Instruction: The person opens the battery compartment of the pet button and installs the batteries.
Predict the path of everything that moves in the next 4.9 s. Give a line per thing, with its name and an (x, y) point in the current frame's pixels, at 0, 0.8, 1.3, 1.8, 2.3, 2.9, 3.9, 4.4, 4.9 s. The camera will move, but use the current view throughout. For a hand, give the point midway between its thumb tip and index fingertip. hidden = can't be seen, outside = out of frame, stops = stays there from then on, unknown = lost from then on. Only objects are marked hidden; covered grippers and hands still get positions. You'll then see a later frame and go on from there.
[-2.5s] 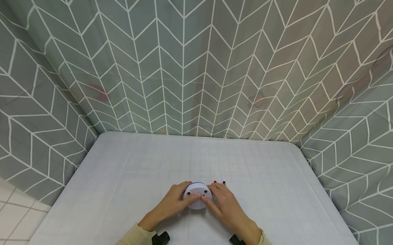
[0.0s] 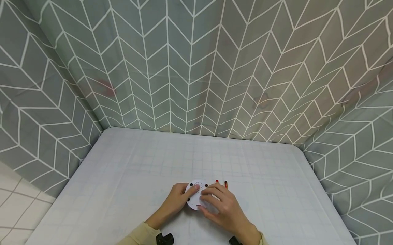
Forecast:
white battery compartment cover: (196, 201) (197, 199) (197, 200) (197, 200) (197, 199) (198, 200) (198, 202) (199, 203) (204, 206)

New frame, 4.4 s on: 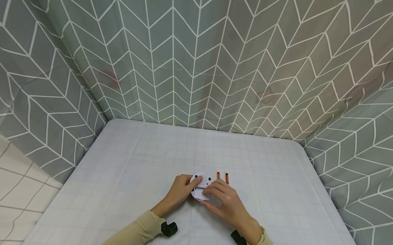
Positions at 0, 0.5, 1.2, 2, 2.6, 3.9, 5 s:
white battery compartment cover: (201, 195) (206, 197) (218, 192) (235, 179) (245, 178) (248, 182) hidden
right hand: (200, 200) (203, 201) (215, 195) (234, 182) (243, 181) (244, 181) (227, 181)

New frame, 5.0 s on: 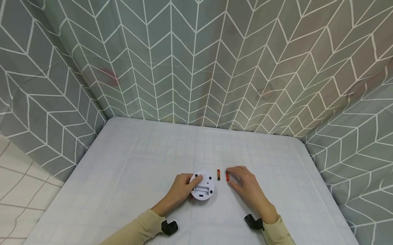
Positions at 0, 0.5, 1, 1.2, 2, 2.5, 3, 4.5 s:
orange and black battery: (227, 176) (227, 181) (227, 188) (227, 188) (224, 186) (217, 189) (213, 190) (206, 190)
right hand: (227, 178) (225, 185) (226, 190) (227, 191) (223, 190) (216, 192) (212, 194) (206, 195)

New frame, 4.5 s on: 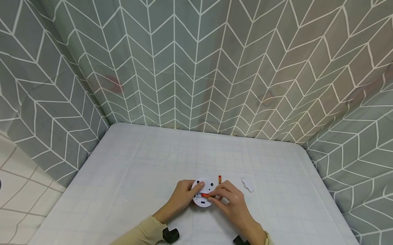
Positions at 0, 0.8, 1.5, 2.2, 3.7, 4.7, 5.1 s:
right hand: (208, 200) (205, 202) (203, 202) (202, 202) (220, 181) (220, 185) (218, 188)

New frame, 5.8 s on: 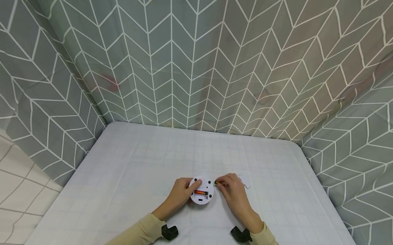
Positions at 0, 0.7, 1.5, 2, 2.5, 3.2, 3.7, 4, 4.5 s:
orange and black battery: (219, 183) (220, 180) (211, 186) (206, 191) (203, 196) stops
right hand: (216, 185) (216, 181) (206, 188) (202, 193) (198, 198) (196, 200) (194, 203) stops

